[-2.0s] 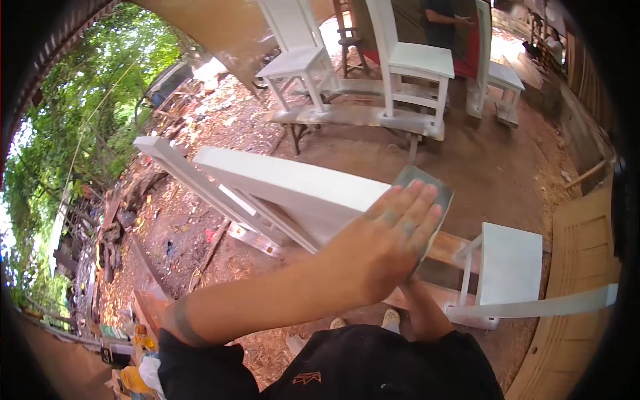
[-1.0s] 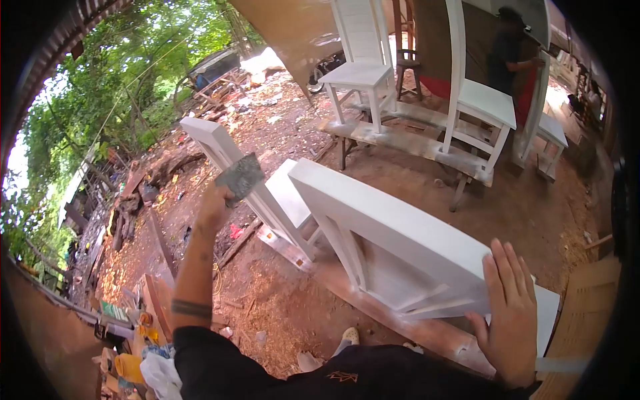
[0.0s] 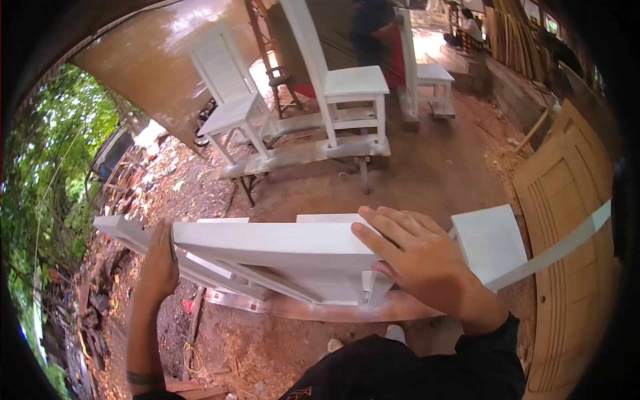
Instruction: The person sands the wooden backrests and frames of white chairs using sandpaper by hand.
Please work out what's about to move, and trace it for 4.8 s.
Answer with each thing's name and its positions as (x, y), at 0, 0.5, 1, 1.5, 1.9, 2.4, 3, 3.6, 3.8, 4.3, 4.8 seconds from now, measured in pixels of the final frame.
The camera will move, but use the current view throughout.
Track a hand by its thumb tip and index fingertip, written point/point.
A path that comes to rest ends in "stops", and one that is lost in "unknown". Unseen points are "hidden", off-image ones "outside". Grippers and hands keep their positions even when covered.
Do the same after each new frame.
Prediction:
gray-green sandpaper: (173, 243) (343, 222) (356, 220) (205, 224) (172, 234) (203, 229) (261, 219) (183, 230) (200, 256) (226, 291) (234, 297)
left hand: (166, 250)/(169, 220) (314, 273)/(345, 223) (345, 268)/(364, 222) (210, 251)/(207, 220) (171, 243)/(168, 217) (204, 247)/(202, 223) (265, 241)/(257, 211) (176, 252)/(179, 217) (162, 269)/(164, 255) (225, 296)/(230, 300) (228, 304)/(229, 296)
right hand: (383, 267)/(363, 227) (375, 274)/(382, 232) (380, 268)/(386, 228) (377, 269)/(383, 236) (386, 266)/(403, 228) (378, 272)/(387, 237) (380, 270)/(387, 229) (385, 269)/(392, 225) (347, 275)/(326, 232) (175, 251)/(163, 230) (310, 265)/(279, 225)

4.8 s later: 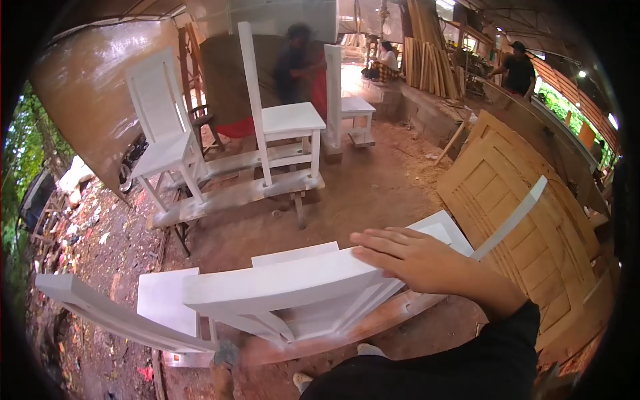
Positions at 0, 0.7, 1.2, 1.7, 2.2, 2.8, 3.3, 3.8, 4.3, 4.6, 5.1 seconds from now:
gray-green sandpaper: (226, 355) (255, 390) (216, 371) (221, 367) (210, 287) (259, 270) (285, 267) (310, 264) (276, 276) (374, 246) (347, 249)
left hand: (224, 364)/(219, 356) outside (216, 384)/(219, 385) (217, 377)/(219, 377) (207, 301)/(212, 288) (233, 286)/(270, 264) (376, 253)/(404, 236) (276, 281)/(316, 257) (247, 290)/(280, 263) (351, 259)/(383, 244) (316, 267)/(353, 245)
right hand: (386, 276)/(358, 248) (436, 277)/(419, 241) (243, 325)/(209, 277) (349, 285)/(364, 242) (281, 310)/(298, 268) (408, 247)/(440, 251) (424, 257)/(445, 252) (411, 253)/(437, 247) (411, 250)/(439, 244) (414, 261)/(435, 252) (416, 255)/(439, 246)

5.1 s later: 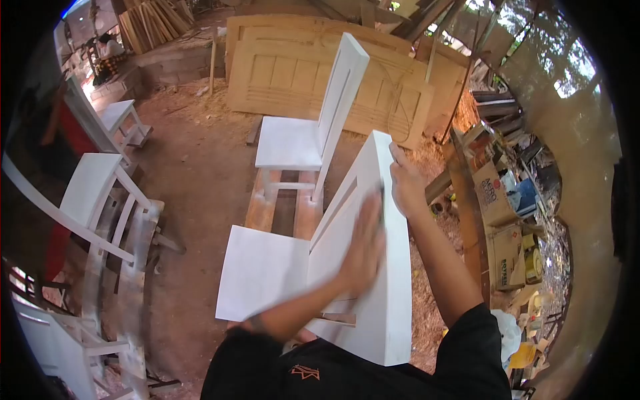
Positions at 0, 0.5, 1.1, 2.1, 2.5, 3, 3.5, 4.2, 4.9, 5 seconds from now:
gray-green sandpaper: (380, 205) (387, 294) (369, 289) (368, 249) (357, 160) (360, 156) (367, 147) (377, 263) (386, 243) (379, 219)
left hand: (383, 237)/(374, 199) (389, 341)/(388, 290) (367, 320)/(366, 280) (379, 287)/(366, 243) (364, 177)/(354, 158) (366, 165)/(356, 147) (370, 149)/(360, 137) (383, 305)/(377, 259) (395, 269)/(383, 222) (387, 238)/(371, 201)
right hand: (393, 162)/(391, 144) (395, 167)/(390, 152) (387, 361)/(388, 321) (378, 165)/(374, 146) (380, 153)/(382, 139) (383, 152)/(381, 138) (390, 149)/(382, 137) (386, 145)/(380, 135) stops

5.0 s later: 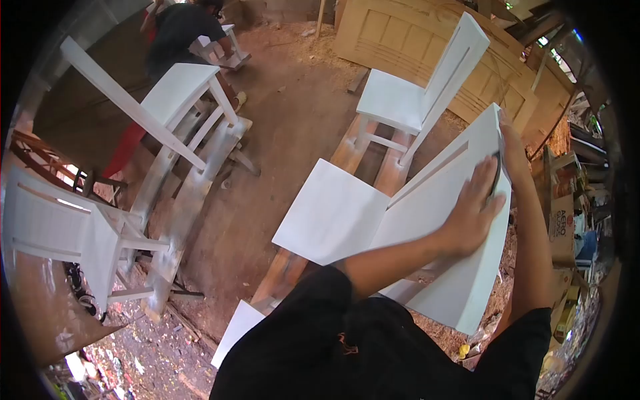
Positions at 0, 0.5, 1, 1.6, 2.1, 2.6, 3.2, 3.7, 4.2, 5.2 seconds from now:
gray-green sandpaper: (494, 178) (478, 284) (487, 244) hidden hidden (483, 155) (474, 155) (498, 195) (459, 219) (371, 263)
left hand: (497, 198)/(489, 159) (456, 333)/(481, 280) (475, 295)/(488, 232) (492, 121)/(485, 107) (495, 138)/(487, 115) (482, 181)/(479, 146) (481, 179)/(472, 156) (489, 239)/(495, 192) (495, 135)/(489, 123) (343, 267)/(379, 261)
right hand: (504, 121)/(500, 110) (504, 118)/(499, 109) (506, 123)/(502, 112) (514, 126)/(504, 115) (513, 124)/(505, 112) (508, 124)/(504, 110) (508, 117)/(499, 112) (504, 125)/(504, 111) (517, 128)/(507, 116) (487, 175)/(486, 169)

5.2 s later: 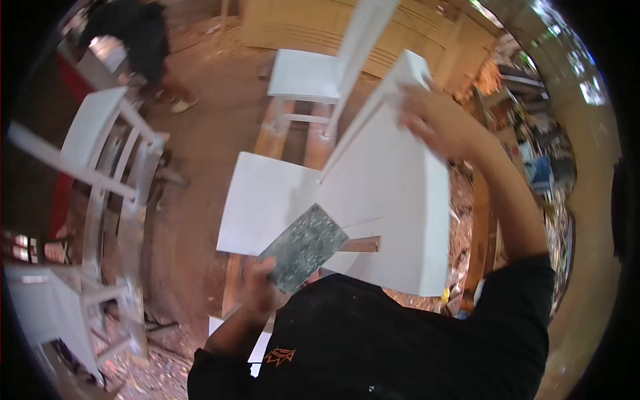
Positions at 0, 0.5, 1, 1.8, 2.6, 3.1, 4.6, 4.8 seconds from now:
gray-green sandpaper: (303, 248) (281, 250) (310, 261) (299, 166) (403, 155) (410, 265) (417, 130) (412, 103)
left hand: (273, 262)/(313, 244) (256, 259)/(282, 231) (288, 263)/(315, 230) (336, 197)/(320, 150) (409, 188)/(406, 142) (398, 316)/(408, 263) (418, 154)/(422, 108) (422, 129)/(416, 90)
right hand: (409, 122)/(408, 117) (429, 248)/(418, 214) (394, 324)/(390, 292) (413, 162)/(421, 126) (442, 115)/(428, 96) (425, 129)/(425, 97) (446, 108)/(434, 107) (445, 109)/(434, 107)

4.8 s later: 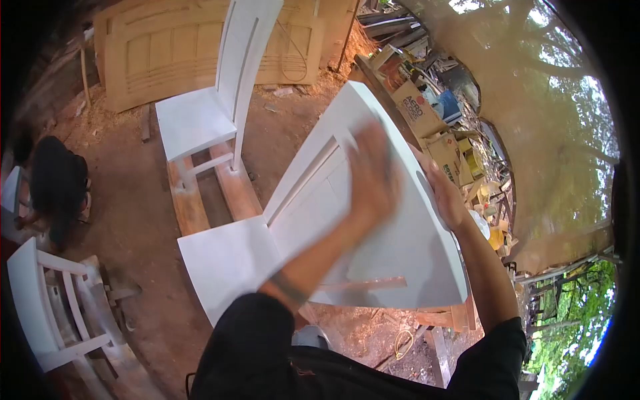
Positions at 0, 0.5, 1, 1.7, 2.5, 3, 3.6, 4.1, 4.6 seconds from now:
gray-green sandpaper: (382, 150) (418, 252) (406, 229) (392, 236) (390, 219) (346, 195) (370, 173) (419, 261) (396, 272)
left hand: (400, 174)/(383, 136) (421, 274)/(432, 241) (404, 226)/(400, 192) (400, 251)/(387, 220) (398, 221)/(390, 190) (368, 198)/(347, 157) (394, 196)/(378, 159) (434, 290)/(438, 261) (402, 289)/(401, 255)
right hand: (432, 161)/(405, 148) (431, 160)/(405, 148) (434, 162)/(406, 147) (454, 228)/(432, 216) (450, 232)/(430, 218) (451, 235)/(432, 219) (451, 230)/(433, 220) stops

